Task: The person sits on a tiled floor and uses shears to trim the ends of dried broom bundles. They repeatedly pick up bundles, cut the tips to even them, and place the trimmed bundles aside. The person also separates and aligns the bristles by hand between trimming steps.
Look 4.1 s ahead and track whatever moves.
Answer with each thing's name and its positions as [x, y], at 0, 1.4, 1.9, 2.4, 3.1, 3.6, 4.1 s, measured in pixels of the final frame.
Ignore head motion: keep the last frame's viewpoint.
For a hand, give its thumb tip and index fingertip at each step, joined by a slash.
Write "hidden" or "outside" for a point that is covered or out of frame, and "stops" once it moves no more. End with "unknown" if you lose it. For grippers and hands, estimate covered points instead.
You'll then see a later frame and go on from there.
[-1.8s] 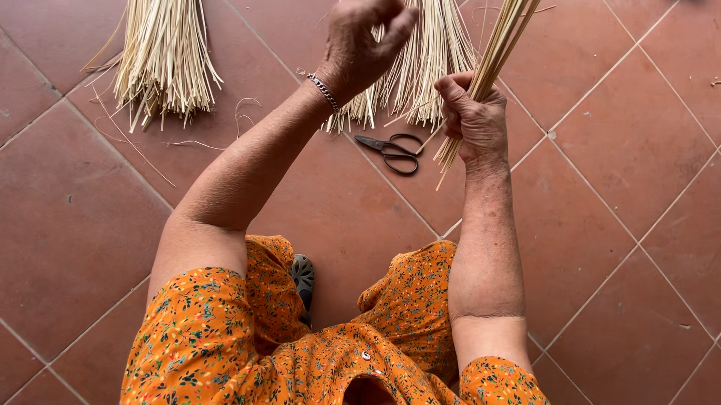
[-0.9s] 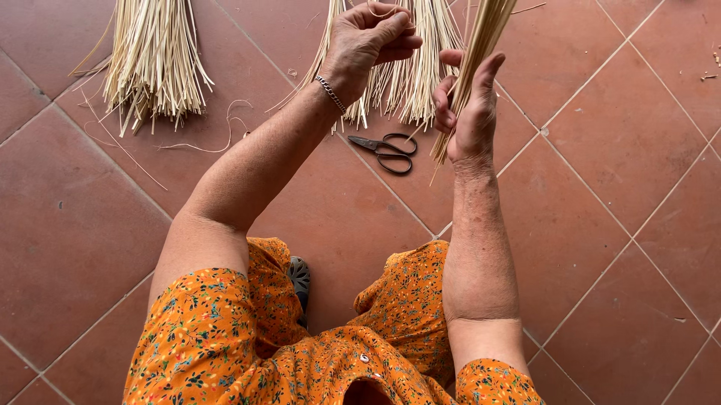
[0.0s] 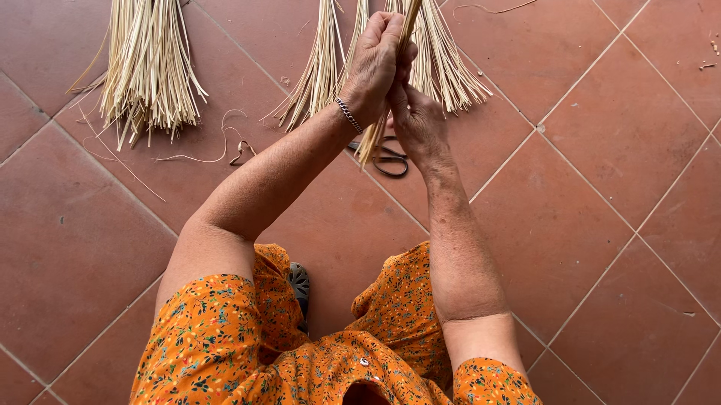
slim bundle of dried straw strips: [403, 34] [375, 99] [395, 125] [410, 24] [467, 54] [463, 66] [462, 42]
left hand: [396, 14]/[402, 32] [379, 84]/[368, 96] [398, 117]/[394, 116] [388, 36]/[390, 41] [422, 59]/[418, 60] [417, 53]/[412, 70] [429, 68]/[431, 26]
right hand: [393, 85]/[392, 100] [385, 95]/[389, 89] [404, 101]/[409, 106] [430, 72]/[449, 67] [434, 69]/[428, 65] [435, 73]/[436, 70] [427, 65]/[436, 55]

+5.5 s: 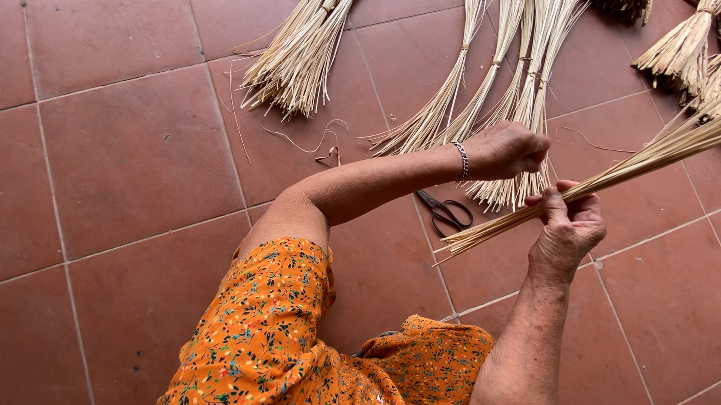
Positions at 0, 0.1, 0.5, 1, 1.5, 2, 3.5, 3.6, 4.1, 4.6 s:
slim bundle of dried straw strips: [597, 183] [599, 184] [599, 185] [598, 191] [594, 190] [577, 192] [513, 186] [509, 189] [403, 161] [327, 141]
left hand: [539, 168]/[529, 164] [528, 184]/[516, 181] [547, 167]/[537, 165] [541, 169]/[533, 165] [540, 168]/[526, 169] [539, 165]/[532, 163] [525, 165]/[513, 176] unknown
right hand: [549, 189]/[560, 185] [552, 190]/[562, 186] [554, 191]/[560, 190] [555, 191]/[560, 192] [561, 193]/[559, 190] [559, 196]/[555, 184] [492, 209]/[522, 182] [493, 205]/[517, 185] [442, 212]/[445, 195] [442, 233]/[446, 220]

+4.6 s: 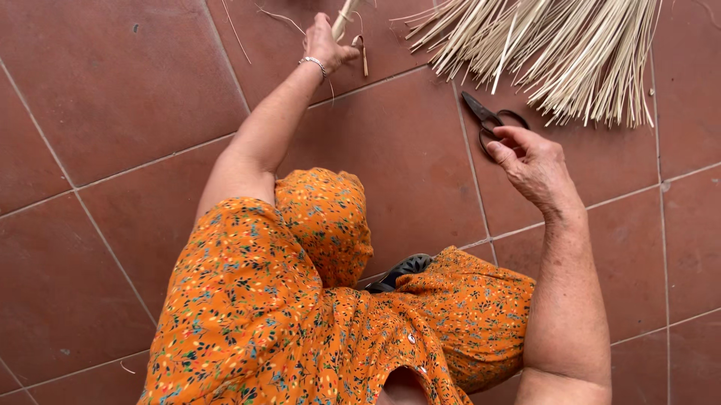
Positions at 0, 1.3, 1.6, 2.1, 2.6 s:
slim bundle of dried straw strips: [344, 13] [214, 14] [212, 6] outside outside
curled straw binding scraps: [360, 49] [453, 130] [452, 133] [438, 75] hidden
left hand: [370, 46]/[335, 5] outside [228, 9]/[218, 12] outside [484, 81]/[477, 77]
right hand: [490, 146]/[496, 128] [470, 112]/[469, 103] [467, 116]/[465, 108] [461, 79]/[460, 72] [502, 80]/[494, 68]

